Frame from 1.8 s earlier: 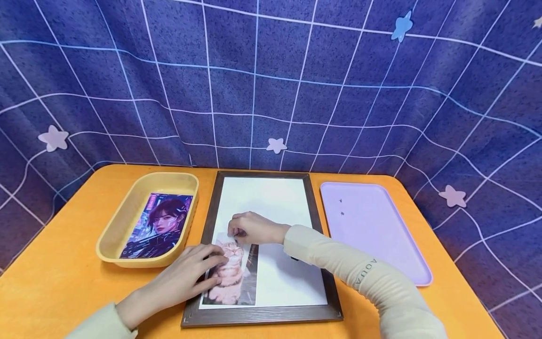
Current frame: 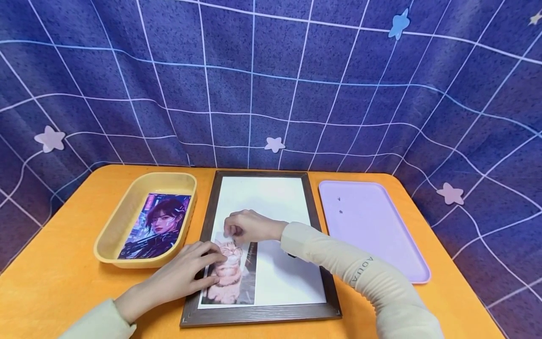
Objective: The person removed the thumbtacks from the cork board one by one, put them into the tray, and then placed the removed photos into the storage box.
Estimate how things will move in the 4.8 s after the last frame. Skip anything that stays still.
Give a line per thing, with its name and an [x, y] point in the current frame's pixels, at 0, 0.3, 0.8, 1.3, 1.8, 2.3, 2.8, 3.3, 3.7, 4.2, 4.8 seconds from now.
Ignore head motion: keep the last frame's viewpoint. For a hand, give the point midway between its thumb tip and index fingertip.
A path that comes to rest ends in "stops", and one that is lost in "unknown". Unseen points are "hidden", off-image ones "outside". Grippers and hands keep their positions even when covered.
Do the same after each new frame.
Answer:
small metal thumbtack: [232, 236] [232, 237] [231, 237] [231, 236] [231, 236] [231, 236] [231, 237] [231, 235] [230, 234] [234, 230] [255, 220]
right hand: [226, 237] [226, 238] [226, 238] [226, 237] [226, 237] [225, 238] [225, 240] [225, 241] [225, 236] [232, 233] [254, 223]

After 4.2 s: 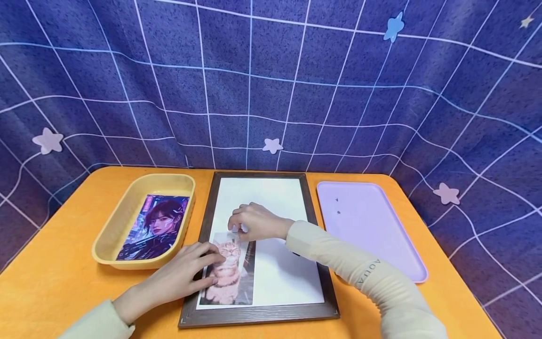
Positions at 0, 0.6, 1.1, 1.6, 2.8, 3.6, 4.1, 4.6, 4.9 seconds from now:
small metal thumbtack: [232, 231] [253, 221] [280, 207] [307, 200] [327, 207] stops
right hand: [230, 234] [252, 223] [278, 211] [304, 202] [324, 208] [323, 206] [312, 203] [290, 209] [276, 216]

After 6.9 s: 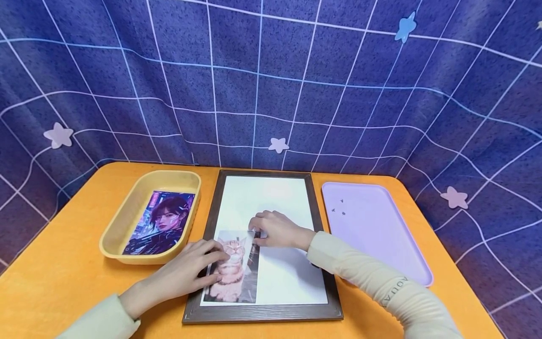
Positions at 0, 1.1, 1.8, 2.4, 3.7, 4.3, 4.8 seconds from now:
left hand: [219, 267] [220, 267] [209, 243] [177, 215] [116, 205] stops

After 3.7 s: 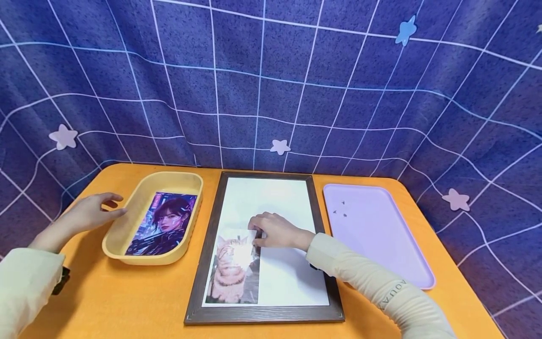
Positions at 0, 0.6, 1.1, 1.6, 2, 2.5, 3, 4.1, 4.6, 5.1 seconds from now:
ginger cat photo: [235, 266] [235, 265] [236, 263] [238, 257] [239, 254] [238, 239] [230, 226] [190, 207] [165, 209] [161, 213]
right hand: [246, 237] [246, 234] [247, 227] [246, 221] [246, 216] [248, 206] [241, 195] [206, 178] [183, 179] [176, 184]

